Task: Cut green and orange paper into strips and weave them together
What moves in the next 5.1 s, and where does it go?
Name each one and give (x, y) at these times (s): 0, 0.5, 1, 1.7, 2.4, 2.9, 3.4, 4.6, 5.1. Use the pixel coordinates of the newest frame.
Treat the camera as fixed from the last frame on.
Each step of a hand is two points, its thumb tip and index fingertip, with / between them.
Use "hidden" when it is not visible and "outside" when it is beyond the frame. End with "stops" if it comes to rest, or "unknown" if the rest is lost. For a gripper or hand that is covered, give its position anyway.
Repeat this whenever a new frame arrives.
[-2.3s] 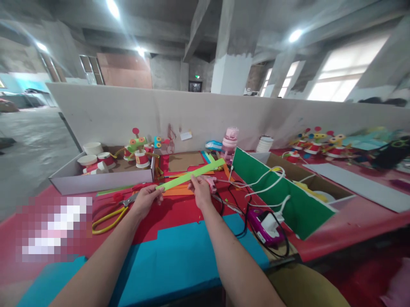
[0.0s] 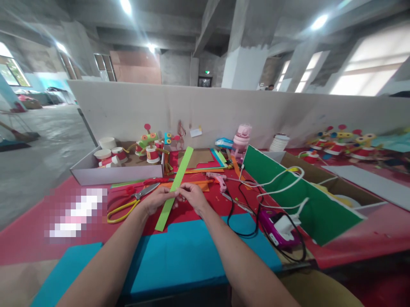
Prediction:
light green paper strip: (176, 186) (183, 196) (178, 190) (184, 188) (196, 184) (179, 189) (185, 197) (181, 185) (182, 185)
left hand: (180, 193)/(182, 201) (185, 203)/(186, 216) (183, 193)/(187, 202) (185, 199)/(186, 204) (171, 180)/(171, 196) (184, 194)/(183, 200) (185, 206)/(185, 211) (181, 186)/(178, 196) (181, 185)/(178, 195)
right hand: (177, 187)/(179, 193) (201, 172)/(202, 177) (195, 174)/(193, 181) (189, 178)/(192, 188) (204, 173)/(208, 178) (180, 184)/(182, 190) (204, 171)/(206, 178) (181, 181)/(180, 185) (181, 180)/(179, 184)

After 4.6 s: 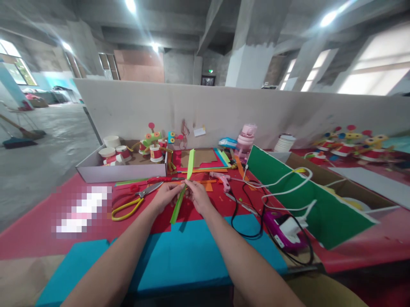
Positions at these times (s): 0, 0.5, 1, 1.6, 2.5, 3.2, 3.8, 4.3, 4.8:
light green paper strip: (185, 184) (186, 185) (185, 184) (190, 185) (200, 177) (195, 164) (237, 157) (239, 153) (233, 156)
yellow-handled scissors: (138, 198) (138, 198) (138, 198) (138, 198) (163, 186) (181, 177) (182, 188) stops
right hand: (185, 180)/(183, 184) (185, 180)/(183, 183) (187, 180)/(186, 184) (187, 183)/(186, 183) (199, 176)/(199, 174) (191, 177)/(190, 178) (219, 167)/(216, 170) (215, 166)/(214, 172) (213, 166)/(211, 173)

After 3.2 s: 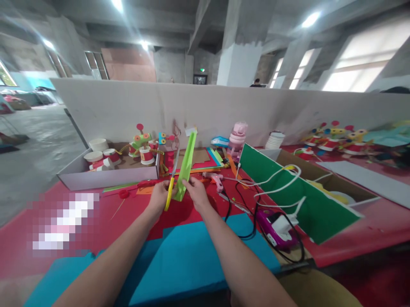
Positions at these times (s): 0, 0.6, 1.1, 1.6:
light green paper strip: (186, 165) (228, 157) (230, 153) (224, 156)
yellow-handled scissors: (172, 180) (173, 191) (175, 195) (175, 194)
left hand: (181, 190)/(175, 191) (172, 197)/(167, 195) (172, 201)/(168, 199) (175, 199)/(168, 200)
right hand: (182, 180)/(182, 180) (211, 168)/(208, 171) (206, 167)/(205, 173) (204, 166)/(203, 174)

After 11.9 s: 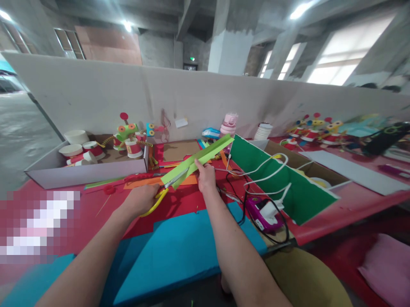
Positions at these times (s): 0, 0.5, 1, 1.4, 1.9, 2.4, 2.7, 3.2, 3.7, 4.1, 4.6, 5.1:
light green paper strip: hidden (194, 160) (194, 162) (194, 161) (192, 162) (191, 163) (191, 164) (188, 159) (182, 175) (167, 197) (164, 194) (163, 219)
yellow-handled scissors: (166, 188) (166, 188) (166, 188) (165, 188) (165, 188) (165, 190) (164, 189) (159, 192) (136, 179) (151, 176) (143, 175) (153, 170)
left hand: (160, 194)/(157, 195) (161, 194)/(157, 193) (161, 193)/(157, 193) (162, 193)/(158, 193) (162, 194)/(158, 194) (161, 194)/(157, 195) (163, 194)/(158, 197) (161, 199)/(156, 204) (143, 185)/(138, 189) (167, 188)/(159, 187) (164, 182)/(156, 182) (168, 182)/(166, 175)

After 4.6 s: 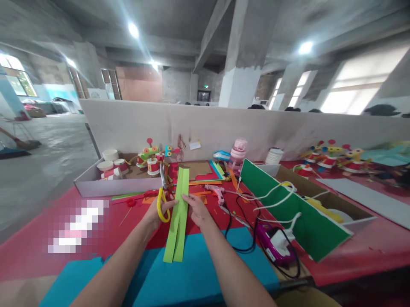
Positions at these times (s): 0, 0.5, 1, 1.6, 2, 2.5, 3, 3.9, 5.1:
light green paper strip: (179, 211) (177, 235) (176, 239) (171, 228) (172, 222) (204, 194) (201, 194) (193, 186) (194, 184)
yellow-handled scissors: (163, 192) (171, 188) (170, 192) (157, 188) (161, 188) (174, 206) (175, 206) stops
left hand: (180, 200)/(173, 199) (184, 200)/(182, 194) (184, 202)/(178, 200) (174, 195)/(167, 194) (178, 197)/(171, 196) (171, 209)/(167, 208) unknown
right hand: (182, 196)/(180, 196) (183, 195)/(182, 195) (185, 194)/(184, 194) (175, 205)/(175, 206) (179, 203)/(177, 202) (213, 184)/(212, 183) (212, 185)/(215, 187) (201, 185)/(203, 187) (197, 187)/(198, 184)

